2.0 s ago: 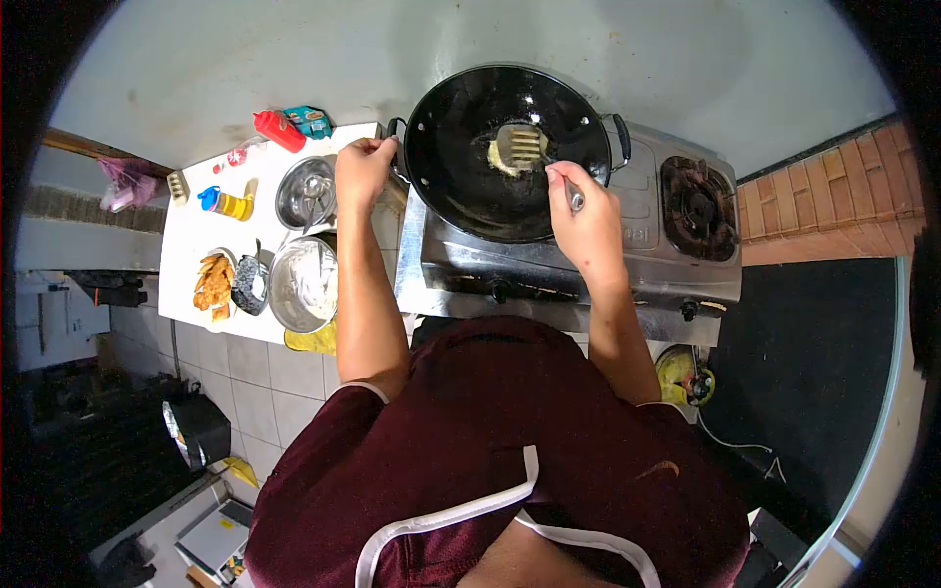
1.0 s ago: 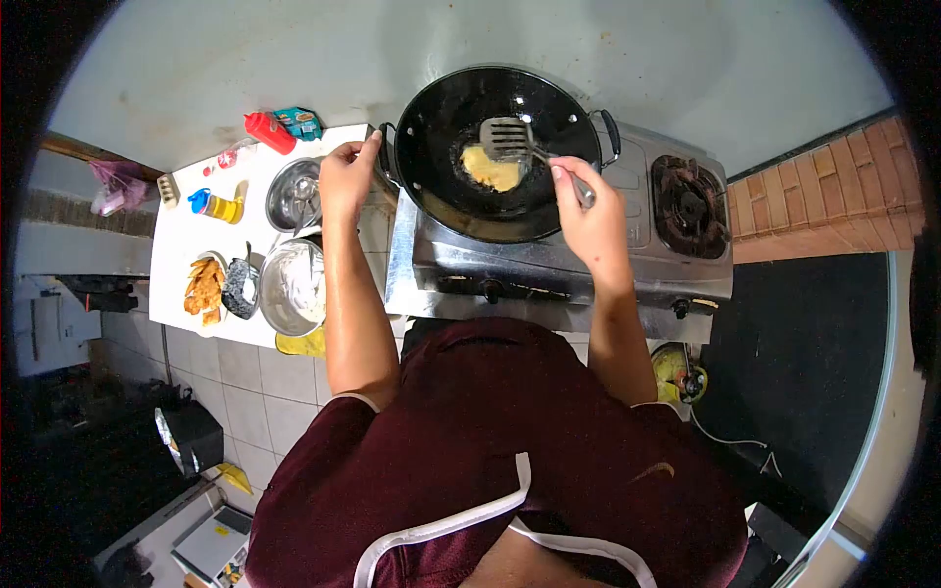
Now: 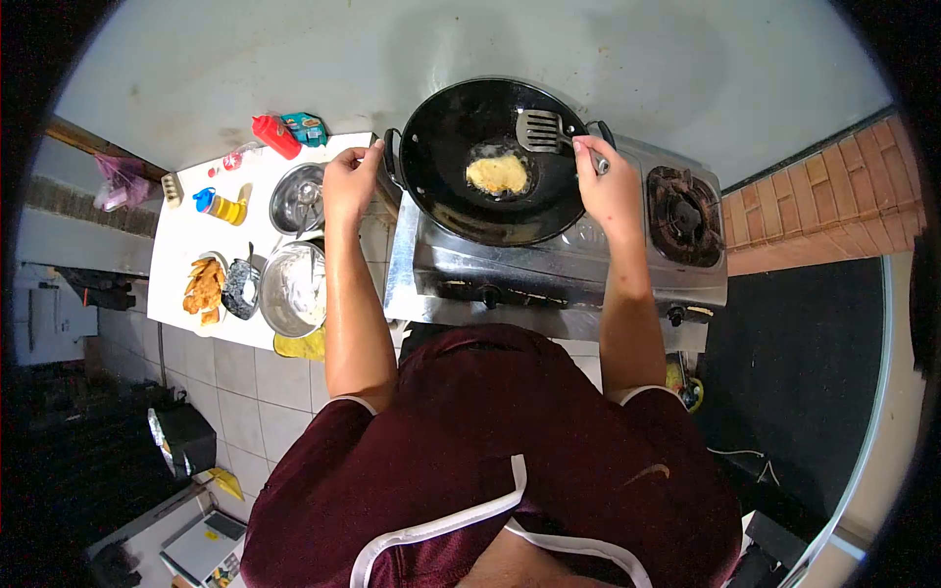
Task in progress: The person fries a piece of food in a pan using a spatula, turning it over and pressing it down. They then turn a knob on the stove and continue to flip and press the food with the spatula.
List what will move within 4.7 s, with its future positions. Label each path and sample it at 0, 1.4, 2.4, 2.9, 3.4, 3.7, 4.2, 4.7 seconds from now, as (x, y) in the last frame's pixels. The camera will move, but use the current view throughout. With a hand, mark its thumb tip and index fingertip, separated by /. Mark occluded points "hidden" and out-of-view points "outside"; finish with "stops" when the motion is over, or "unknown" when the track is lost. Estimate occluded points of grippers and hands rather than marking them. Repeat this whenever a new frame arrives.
slotted metal spatula: (563, 138) (547, 175) (551, 151) (539, 157) (538, 155) (535, 157) (532, 160) (551, 165)
left hand: (380, 138)/(373, 156) (366, 137)/(364, 155) (358, 147)/(357, 162) (365, 146)/(362, 161) stops
right hand: (580, 140)/(582, 140) (596, 171)/(585, 171) (576, 166)/(576, 161) (556, 166)/(557, 164) (557, 168)/(558, 165) (553, 167)/(554, 164) (550, 167)/(551, 167) (569, 168)/(570, 169)

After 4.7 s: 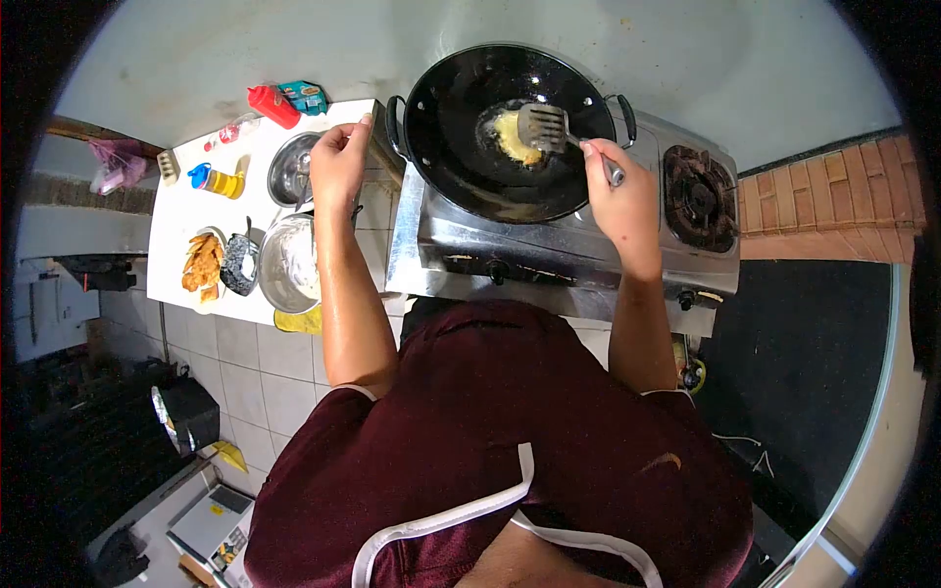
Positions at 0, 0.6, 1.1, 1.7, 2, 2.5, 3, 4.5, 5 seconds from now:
slotted metal spatula: (569, 140) (563, 130) (573, 155) (576, 227) (609, 268) (614, 269) (623, 265) (544, 137) (545, 138)
yellow battered fritter: (515, 137) (508, 143) (508, 143) (508, 143) (508, 143) (508, 143) (508, 143) (497, 143) (495, 138)
left hand: (368, 114)/(364, 130) (363, 134)/(364, 152) (384, 195)/(390, 218) (486, 259)/(468, 269) (495, 257)/(477, 261) (503, 257)/(485, 262) (501, 255)/(489, 262) (357, 120)/(366, 140) (386, 112)/(381, 125)
right hand: (589, 145)/(589, 146) (592, 147)/(590, 143) (597, 190)/(594, 180) (597, 254)/(601, 236) (591, 254)/(599, 235) (593, 257)/(600, 235) (605, 255)/(610, 233) (572, 143)/(576, 142) (575, 145)/(577, 139)

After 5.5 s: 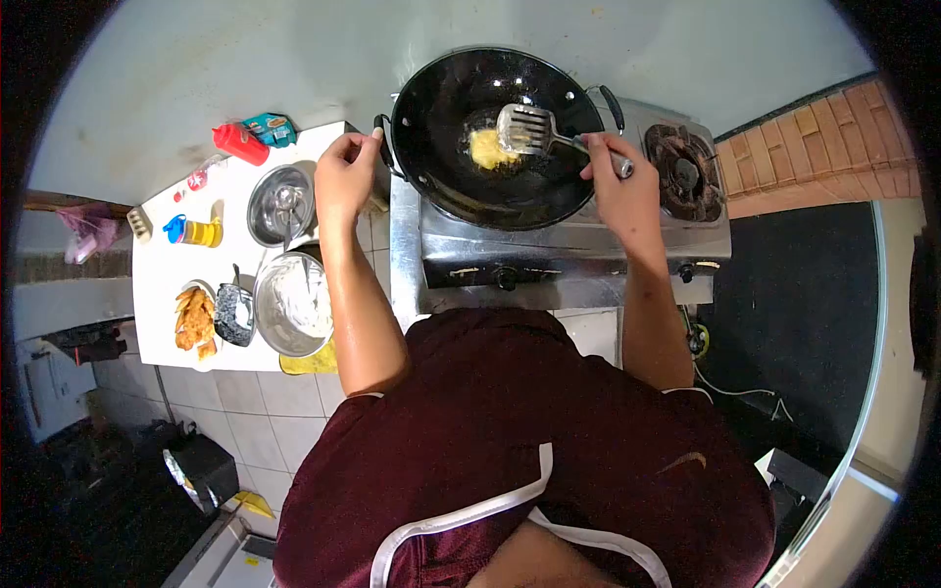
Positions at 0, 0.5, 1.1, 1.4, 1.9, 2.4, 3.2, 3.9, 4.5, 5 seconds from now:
slotted metal spatula: (560, 140) (573, 141) (556, 150) (552, 145) (530, 124) (538, 131) (564, 140) (569, 130) (566, 150) (553, 132)
yellow battered fritter: (493, 147) (501, 144) (493, 150) (490, 145) (459, 124) (485, 156) (505, 145) (500, 151) (506, 154) (497, 139)
left hand: (378, 129)/(371, 145) (376, 129)/(370, 147) (359, 127)/(359, 146) (360, 129)/(358, 148) (332, 133)/(339, 146) (333, 134)/(339, 148) (356, 126)/(359, 143) stops
right hand: (594, 137)/(591, 135) (584, 81)/(594, 100) (591, 97)/(592, 114) (592, 100)/(588, 121) (575, 84)/(565, 100) (578, 103)/(573, 112) (594, 120)/(593, 130) (596, 116)/(596, 124) (600, 116)/(596, 128) (579, 114)/(578, 127)

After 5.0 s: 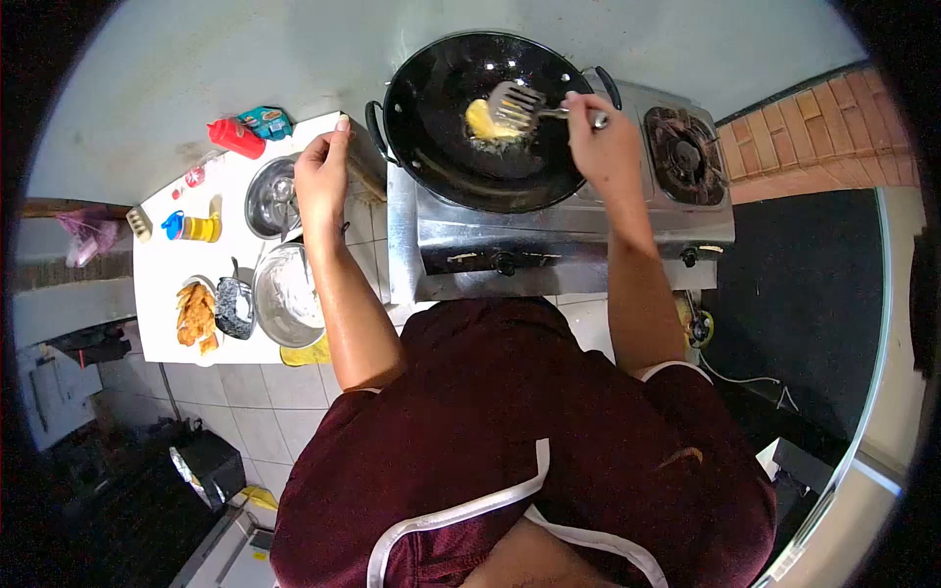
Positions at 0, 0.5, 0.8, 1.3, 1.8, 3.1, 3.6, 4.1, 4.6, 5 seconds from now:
slotted metal spatula: (547, 112) (547, 130) (566, 109) (552, 131) (544, 113) (546, 130) (555, 114) (528, 114) (540, 130) (544, 127)
yellow battered fritter: (490, 121) (470, 133) (498, 121) (492, 141) (495, 133) (483, 142) (499, 126) (467, 119) (478, 144) (484, 140)
right hand: (572, 93)/(573, 106) (578, 96)/(580, 106) (602, 87)/(598, 97) (587, 97)/(590, 112) (573, 96)/(573, 106) (575, 86)/(575, 101) (580, 83)/(581, 93) (555, 89)/(556, 104) (570, 85)/(571, 101) (571, 88)/(574, 102)

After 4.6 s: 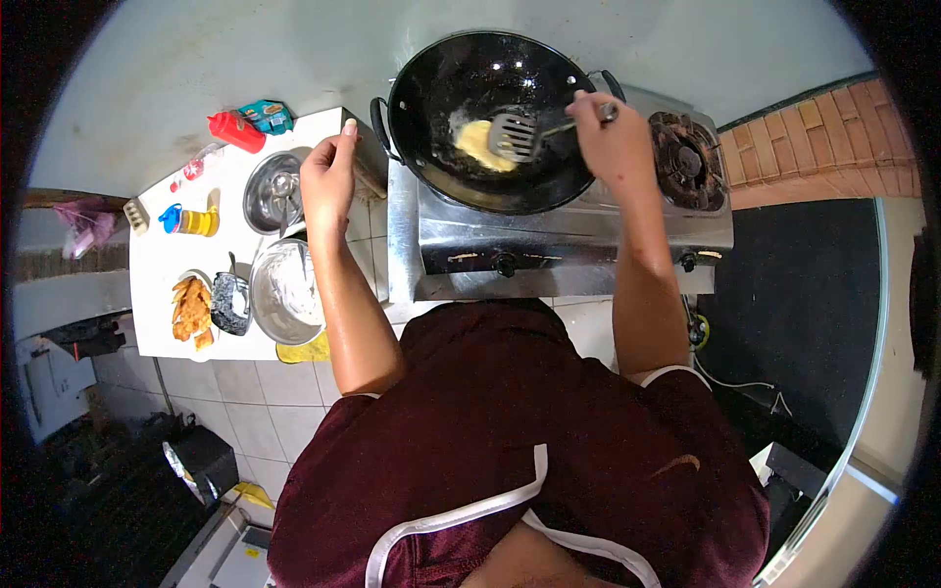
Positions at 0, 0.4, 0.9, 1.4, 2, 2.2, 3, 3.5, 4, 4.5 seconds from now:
slotted metal spatula: (547, 132) (550, 129) (557, 116) (538, 127) (571, 122) (555, 133) (563, 130) (580, 128) (558, 124) (546, 111)
yellow battered fritter: (484, 144) (490, 141) (499, 124) (475, 133) (486, 128) (490, 139) (484, 136) (487, 116) (491, 127) (471, 110)
left hand: (353, 122)/(357, 141) (343, 123)/(352, 138) (350, 124)/(357, 139) (356, 127)/(359, 145) (361, 129)/(355, 131) (364, 125)/(361, 126) (372, 120)/(368, 127) (373, 120)/(368, 125) (374, 120)/(370, 128) (349, 108)/(353, 120)
right hand: (579, 88)/(578, 104) (580, 92)/(581, 106) (582, 94)/(584, 107) (569, 102)/(569, 112) (605, 96)/(601, 105) (593, 105)/(593, 119) (601, 105)/(598, 119) (616, 95)/(615, 104) (582, 78)/(587, 98) (591, 75)/(581, 94)

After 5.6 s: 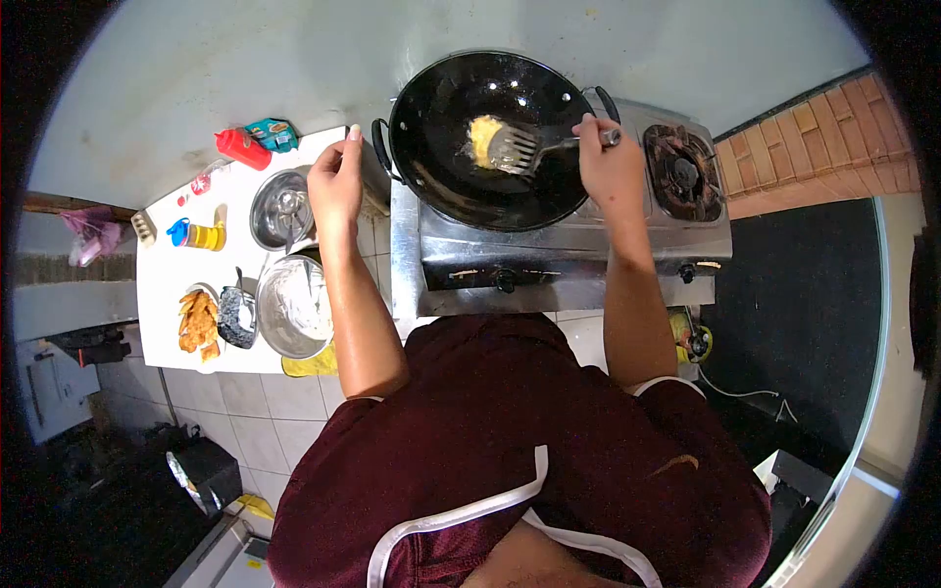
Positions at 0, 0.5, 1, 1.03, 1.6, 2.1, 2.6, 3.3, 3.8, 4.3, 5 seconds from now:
slotted metal spatula: (547, 148) (569, 132) (559, 142) (558, 138) (543, 139) (556, 130) (530, 134) (562, 142) (556, 131) (546, 131) (571, 134)
yellow battered fritter: (487, 141) (496, 145) (497, 145) (497, 140) (478, 139) (491, 134) (483, 145) (500, 144) (497, 147) (508, 150) (506, 158)
left hand: (355, 129)/(361, 142) (364, 130)/(367, 143) (361, 139)/(362, 149) (362, 139)/(362, 149) (364, 133)/(367, 144) (370, 132)/(371, 145) (370, 132)/(371, 142) (364, 145)/(367, 156) (356, 159)/(358, 169) (357, 161)/(363, 173) (354, 154)/(358, 163)
right hand: (585, 113)/(580, 128) (598, 116)/(600, 123) (580, 127)/(581, 135) (578, 128)/(578, 135) (571, 135)/(573, 138) (572, 136)/(572, 137) (548, 147)/(548, 141) (578, 152)/(579, 150) (571, 144)/(569, 139) (568, 146)/(566, 141) (589, 141)/(589, 138)

